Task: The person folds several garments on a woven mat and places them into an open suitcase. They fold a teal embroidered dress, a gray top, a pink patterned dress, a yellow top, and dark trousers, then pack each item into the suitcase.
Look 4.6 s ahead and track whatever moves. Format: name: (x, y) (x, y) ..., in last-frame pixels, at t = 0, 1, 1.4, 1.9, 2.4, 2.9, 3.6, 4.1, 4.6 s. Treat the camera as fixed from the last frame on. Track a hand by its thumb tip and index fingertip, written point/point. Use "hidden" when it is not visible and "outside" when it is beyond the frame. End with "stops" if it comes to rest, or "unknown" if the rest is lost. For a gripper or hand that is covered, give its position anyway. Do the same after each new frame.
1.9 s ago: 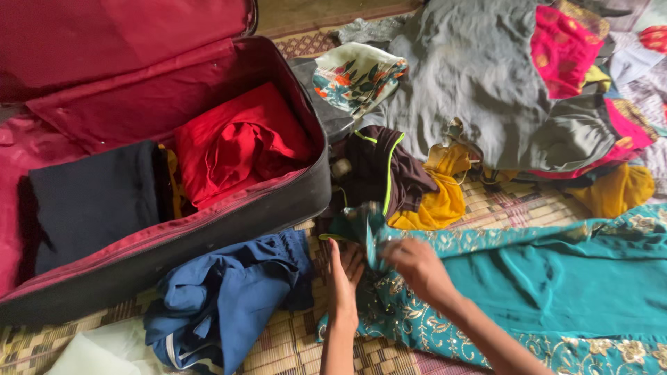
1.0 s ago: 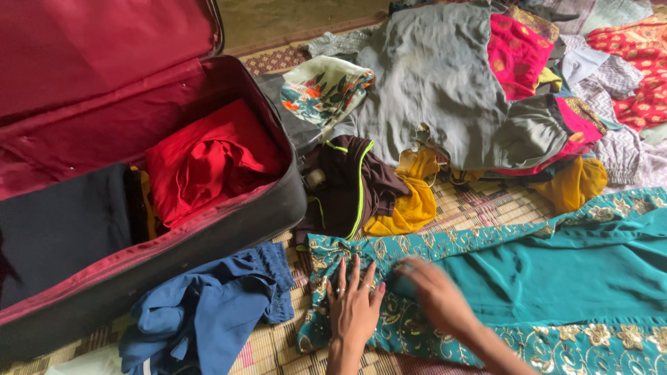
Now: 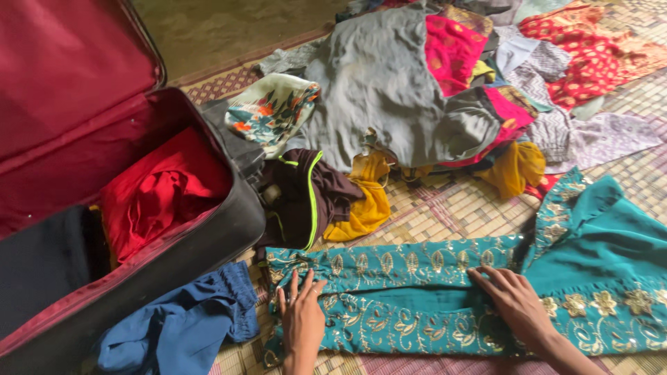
teal dress with gold embroidery: (464, 294) (519, 296) (524, 295) (521, 299) (509, 289) (509, 296) (523, 300) (512, 307) (546, 299)
left hand: (311, 299)/(323, 279) (472, 310)/(470, 278) (470, 309)/(469, 279) (465, 312)/(465, 282) (464, 310)/(462, 280) (461, 311)/(460, 282) (463, 312)/(464, 285) (461, 309)/(457, 284) (580, 271)/(565, 244)
right hand: (490, 307)/(470, 266) (572, 261)/(560, 248) (593, 263)/(590, 257) (570, 242)/(579, 241) (594, 201)/(589, 201) outside (638, 256)/(651, 245) outside (636, 241)/(634, 231)

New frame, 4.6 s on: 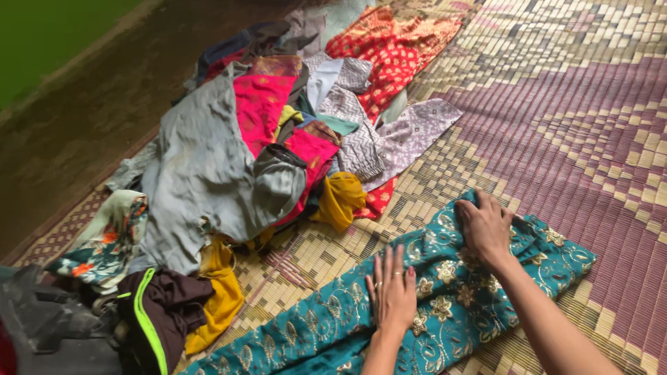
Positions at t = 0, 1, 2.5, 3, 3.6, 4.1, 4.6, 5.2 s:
teal dress with gold embroidery: (401, 307) (379, 301) (301, 361) (291, 357) outside outside outside outside
left hand: (411, 271)/(397, 247) (438, 329)/(411, 298) (281, 357)/(272, 353) outside/(287, 365) outside outside outside outside
right hand: (463, 212)/(460, 202) (516, 235)/(532, 214) (363, 348)/(356, 329) (396, 321)/(412, 301) outside/(235, 339) outside (165, 368)/(148, 342) outside/(140, 373)

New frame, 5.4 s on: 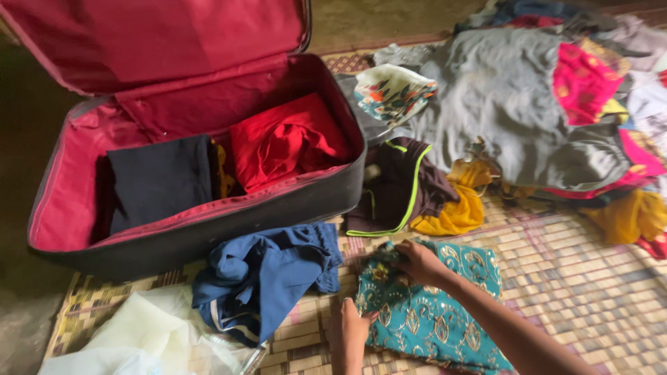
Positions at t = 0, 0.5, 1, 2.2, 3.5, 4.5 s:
teal dress with gold embroidery: (430, 302) (510, 335) (605, 242) (527, 316) (516, 317) (516, 319)
left hand: (375, 313)/(355, 304) (444, 323)/(429, 303) (535, 263)/(574, 259) (486, 361)/(490, 349) (478, 286)/(482, 294) (482, 320)/(466, 320)
right hand: (395, 266)/(395, 247) (525, 291)/(536, 294) outside outside/(605, 366) (586, 311)/(578, 313) (575, 345)/(589, 349)

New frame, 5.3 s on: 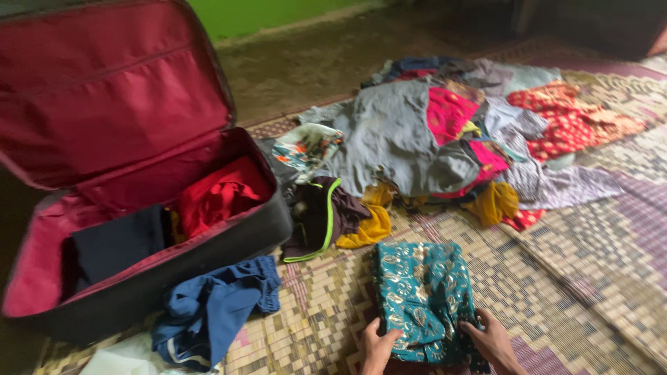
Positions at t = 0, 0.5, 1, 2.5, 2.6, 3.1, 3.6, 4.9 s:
teal dress with gold embroidery: (425, 300) (371, 279) (230, 147) (229, 191) stops
gray top: (394, 135) (394, 135) (394, 135) (394, 135) (394, 135) (394, 135) (383, 141) (407, 251)
left hand: (399, 331)/(390, 319) (316, 268)/(323, 255) (151, 141)/(148, 126) (371, 301)/(347, 274) (377, 301)/(353, 274) (395, 226)/(378, 200) (399, 232)/(397, 197) (407, 362)/(399, 326)
right hand: (461, 321)/(471, 310) (383, 259)/(378, 256) (257, 127)/(255, 123) (392, 299)/(392, 274) (391, 293)/(391, 268) (422, 220)/(413, 202) (414, 219)/(411, 211) (411, 337)/(410, 320)

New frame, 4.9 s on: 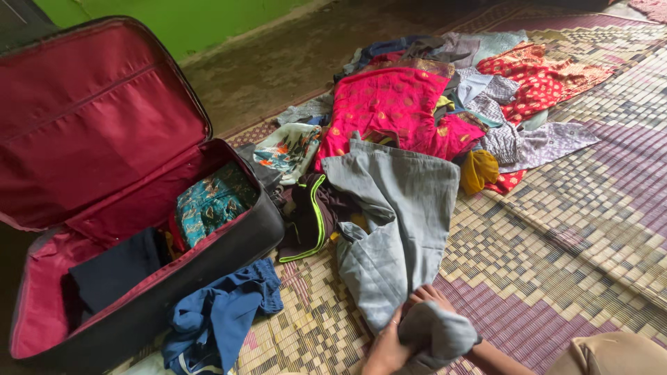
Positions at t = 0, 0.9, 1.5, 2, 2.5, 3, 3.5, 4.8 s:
gray top: (396, 234) (373, 244) (531, 251) (469, 228) (460, 219) (455, 230) (461, 229) (449, 234)
left hand: (411, 341)/(399, 308) (294, 259)/(286, 246) (348, 266)/(327, 255) (318, 170)/(307, 160) (394, 300)/(371, 255) (328, 297)/(316, 282) (360, 302)/(327, 271) (331, 312)/(307, 300)
right hand: (411, 316)/(409, 301) (466, 243)/(469, 232) (618, 208)/outside (551, 146)/(575, 121) (471, 295)/(467, 260) (509, 294)/(490, 276) (545, 288)/(543, 273) (487, 278)/(476, 265)

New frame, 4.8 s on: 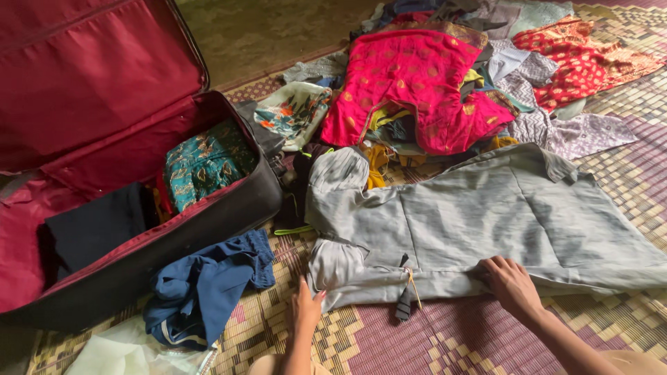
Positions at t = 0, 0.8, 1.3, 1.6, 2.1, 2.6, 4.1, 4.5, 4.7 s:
gray top: (464, 229) (469, 237) (469, 241) (471, 238) (458, 245) (464, 244) (478, 249) (467, 241) (465, 245)
left hand: (324, 290)/(300, 275) (446, 314)/(446, 291) (445, 313)/(432, 287) (453, 306)/(451, 285) (437, 298)/(428, 287) (417, 322)/(421, 298) (369, 264)/(359, 247) (350, 197)/(323, 169) (331, 195)/(313, 179)
right hand: (492, 277)/(483, 261) (508, 291)/(496, 277) (599, 283)/(631, 268) (625, 266)/outside (562, 271)/(583, 254) (579, 262)/(580, 261) (501, 250)/(497, 232) (439, 208)/(432, 191) (439, 206)/(432, 197)

